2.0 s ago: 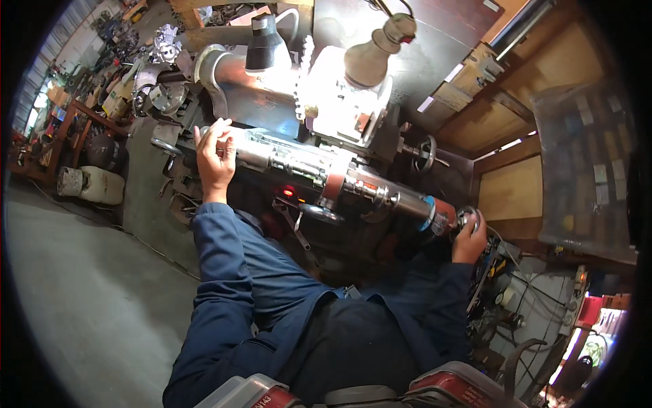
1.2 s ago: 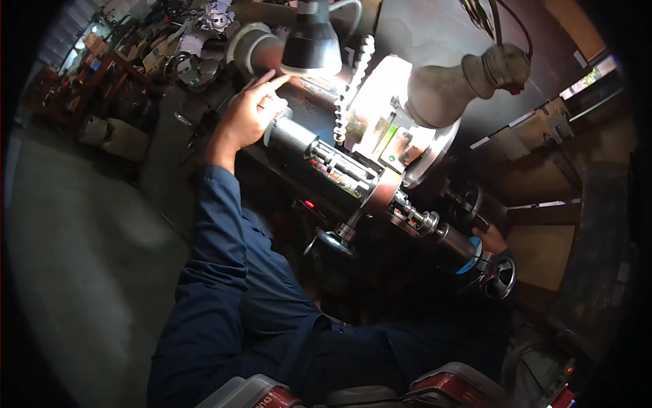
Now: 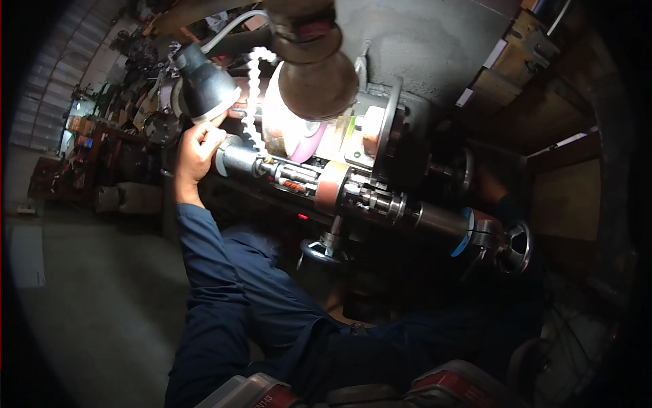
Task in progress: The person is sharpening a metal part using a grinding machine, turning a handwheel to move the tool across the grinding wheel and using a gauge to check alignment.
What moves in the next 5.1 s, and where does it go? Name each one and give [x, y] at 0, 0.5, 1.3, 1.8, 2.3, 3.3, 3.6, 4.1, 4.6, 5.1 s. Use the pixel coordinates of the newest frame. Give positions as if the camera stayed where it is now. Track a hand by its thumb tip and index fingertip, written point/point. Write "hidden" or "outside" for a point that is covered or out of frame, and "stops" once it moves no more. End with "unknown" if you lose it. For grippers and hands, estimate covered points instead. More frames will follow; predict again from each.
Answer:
left hand: [221, 133]/[222, 135] [211, 135]/[215, 140] [218, 132]/[223, 132] [218, 134]/[220, 137] [215, 134]/[216, 138] [217, 132]/[220, 134] [218, 131]/[222, 132] [226, 129]/[225, 119] [196, 124]/[201, 120] [256, 174]/[267, 177]
right hand: [468, 181]/[470, 176] [471, 159]/[466, 155] [351, 291]/[350, 276] [326, 252]/[298, 261] [347, 253]/[334, 265] [295, 269]/[302, 268] [308, 283]/[329, 281] [322, 277]/[333, 275] [320, 312]/[322, 298] [281, 176]/[272, 176]

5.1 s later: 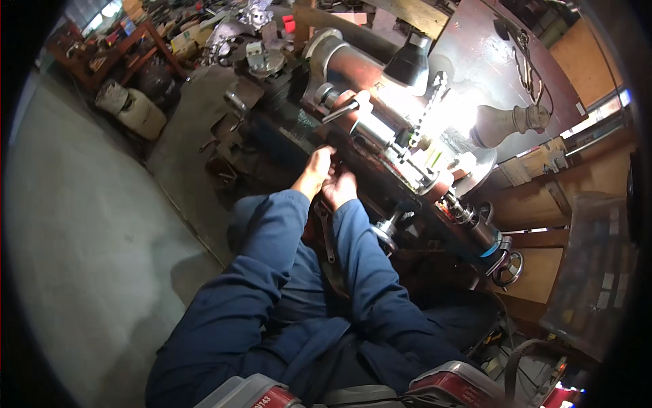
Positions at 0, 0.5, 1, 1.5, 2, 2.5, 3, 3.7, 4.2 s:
flat metal splash plate: hidden hidden hidden hidden hidden [226, 178] [326, 189] [393, 183] [387, 187]
left hand: [329, 149]/[337, 156] [329, 150]/[335, 157] [325, 152]/[330, 154] [298, 145]/[289, 135] [253, 184]/[255, 178] [213, 182]/[206, 181] [298, 165]/[311, 162] [383, 179]/[392, 174] [274, 192]/[260, 172]
right hand: [342, 161]/[336, 158] [327, 167]/[328, 163] [332, 163]/[332, 165] [306, 227]/[307, 214] [328, 298]/[330, 252] [373, 319]/[374, 299] [471, 313]/[489, 301] [470, 324]/[488, 314] [376, 270]/[378, 269]

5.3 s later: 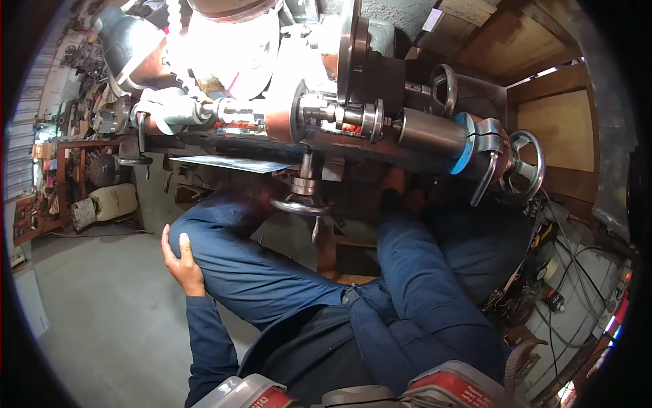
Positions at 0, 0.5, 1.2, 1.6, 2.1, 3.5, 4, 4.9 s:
white segmented coolant hose: [175, 46] [175, 46] [175, 46] [175, 46] [173, 44] [173, 34] [171, 28] [171, 28]
left hand: [182, 236]/[169, 226] [186, 236]/[170, 228] [184, 236]/[170, 227] [183, 234]/[165, 227] [199, 65]/[192, 76] [196, 66]/[188, 69] [194, 204]/[190, 184] [325, 220]/[307, 180]
right hand: [383, 166]/[389, 166] [387, 137]/[392, 137] [387, 139]/[391, 138] [381, 166]/[381, 160] [430, 262]/[420, 238] [528, 182]/[541, 159] [531, 189]/[547, 167] [531, 196]/[546, 179]

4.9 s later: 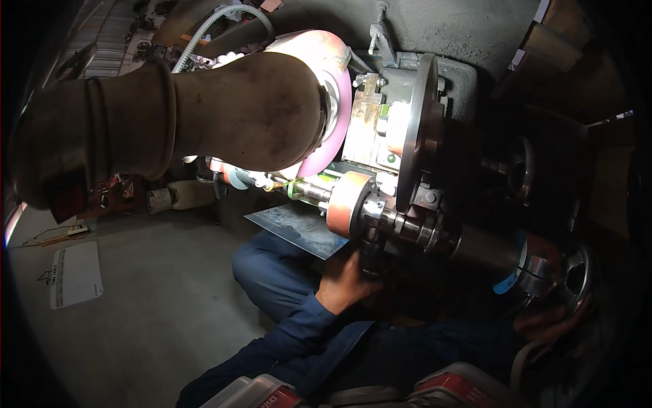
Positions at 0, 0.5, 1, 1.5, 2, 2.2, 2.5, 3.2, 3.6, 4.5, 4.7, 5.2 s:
left hand: [383, 276]/[374, 238] [365, 277]/[365, 243] [356, 270]/[362, 240] [269, 249]/[272, 230] [228, 143]/[232, 138] stops
right hand: [567, 309]/[589, 292] [566, 310]/[589, 293] [567, 309]/[590, 294] [581, 289]/[597, 264] [586, 243]/[590, 225] [587, 238]/[589, 225] [587, 246]/[592, 228] [555, 293]/[578, 291] [587, 240]/[601, 220] [578, 295]/[595, 270] [575, 302]/[592, 277] [579, 297]/[597, 277]

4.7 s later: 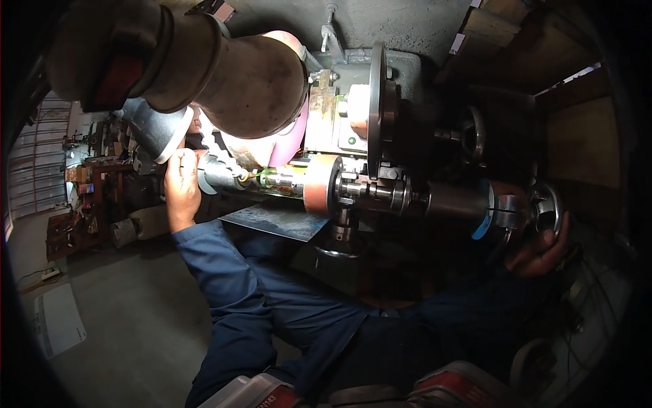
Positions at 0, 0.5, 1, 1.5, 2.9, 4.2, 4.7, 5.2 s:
right hand: [553, 233]/[563, 210] [556, 227]/[567, 208] [558, 222]/[565, 201] [555, 235]/[565, 212] [558, 220]/[564, 199] [551, 233]/[567, 225] [558, 223]/[567, 206] [554, 234]/[567, 214]

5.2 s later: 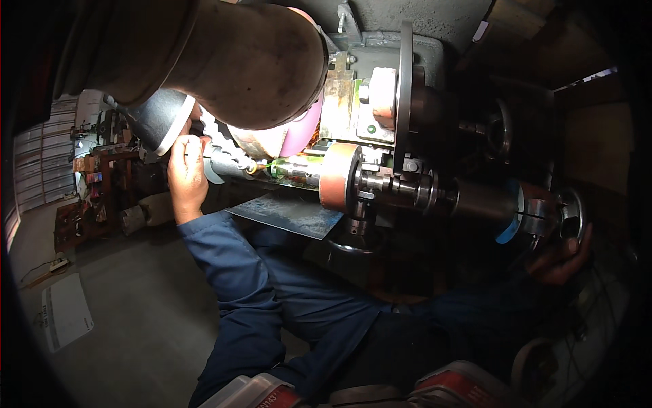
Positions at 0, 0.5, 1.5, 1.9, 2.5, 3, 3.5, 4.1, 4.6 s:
right hand: [575, 243]/[588, 223] [574, 252]/[587, 237] [576, 242]/[589, 221] [574, 251]/[587, 231] [573, 246]/[588, 235] [600, 177]/[605, 165] [572, 184]/[576, 169] [579, 208]/[579, 190] [578, 236]/[585, 212]

